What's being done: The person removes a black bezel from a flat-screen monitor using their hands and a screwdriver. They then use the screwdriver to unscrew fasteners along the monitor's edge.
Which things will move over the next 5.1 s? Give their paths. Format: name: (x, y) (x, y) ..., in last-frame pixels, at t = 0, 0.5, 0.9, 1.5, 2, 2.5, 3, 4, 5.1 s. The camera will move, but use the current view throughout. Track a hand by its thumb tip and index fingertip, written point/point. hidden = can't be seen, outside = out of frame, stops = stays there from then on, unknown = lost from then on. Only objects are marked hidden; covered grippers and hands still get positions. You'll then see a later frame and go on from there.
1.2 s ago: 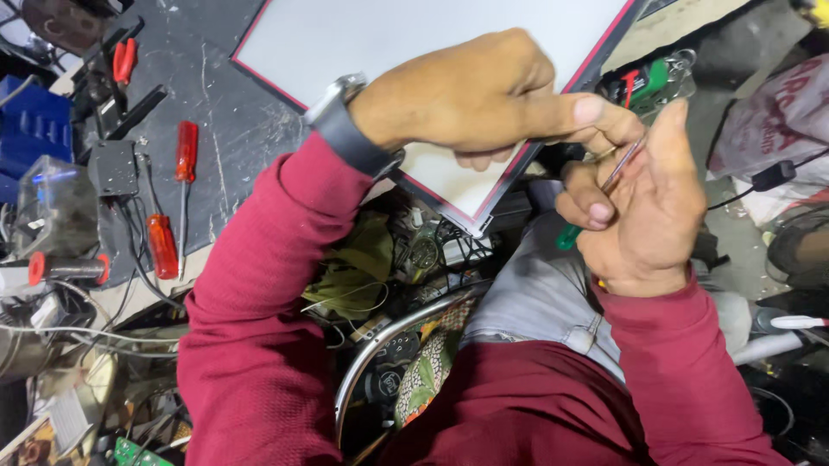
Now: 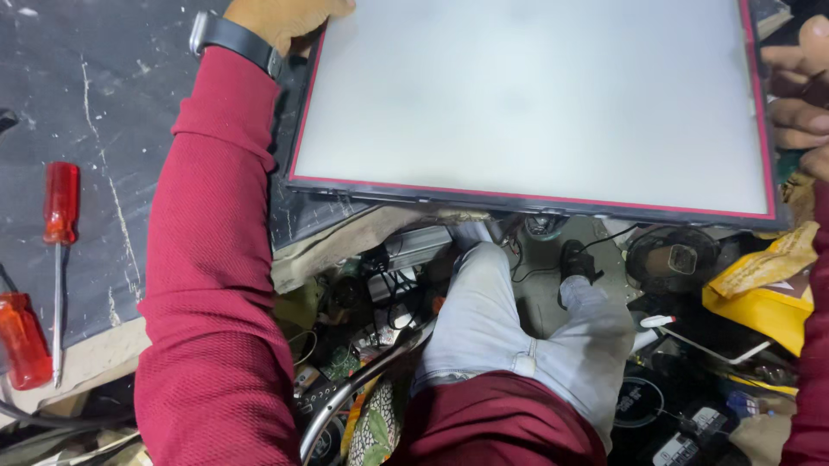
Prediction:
flat-screen monitor with white panel and red-black edge: (531, 84) (466, 113) (453, 121) (385, 46) outside (549, 4) (557, 7) (472, 47) (465, 48)
green-handled screwdriver: hidden hidden hidden (793, 88) (639, 217) (645, 197) (650, 192) (539, 217) (586, 212)
left hand: (350, 6)/(329, 16) (233, 70)/(226, 71) (199, 45)/(190, 36) (220, 21)/(191, 14) (664, 185)/(658, 133) (672, 160)/(684, 142) (672, 167)/(688, 137) (511, 151)/(527, 164) (583, 178)/(594, 120)

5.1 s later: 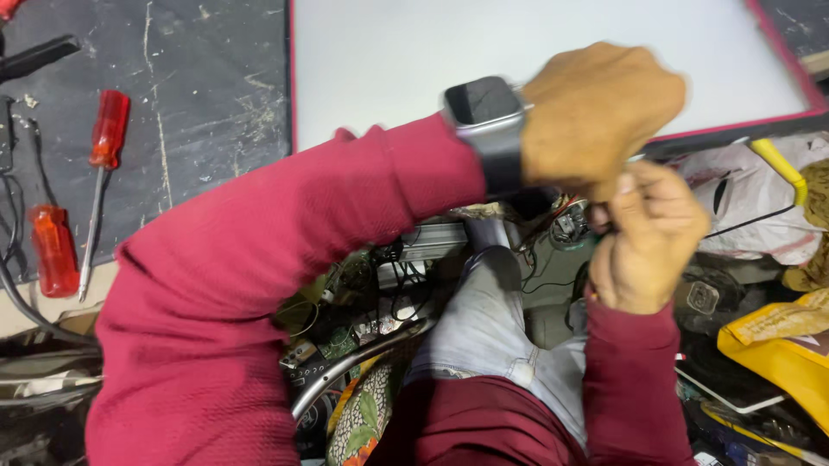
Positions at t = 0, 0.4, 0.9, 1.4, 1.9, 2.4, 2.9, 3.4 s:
flat-screen monitor with white panel and red-black edge: (518, 26) (565, 26) (593, 43) (596, 42) (589, 62) (560, 72) (564, 73) (569, 75)
green-handled screwdriver: (612, 217) (629, 218) (569, 216) (569, 215) (472, 242) (455, 243) (460, 235) (460, 234)
left hand: (616, 180)/(637, 120) (702, 129)/(726, 101) (538, 183)/(541, 151) (546, 200)/(540, 168) (543, 152)/(523, 148) (484, 162)/(472, 179) (477, 167)/(469, 184) (493, 180)/(463, 179)
right hand: (623, 177)/(620, 172) (659, 169)/(653, 171) (576, 187)/(571, 171) (578, 184)/(573, 181) (473, 228)/(467, 212) (451, 228)/(447, 211) stops

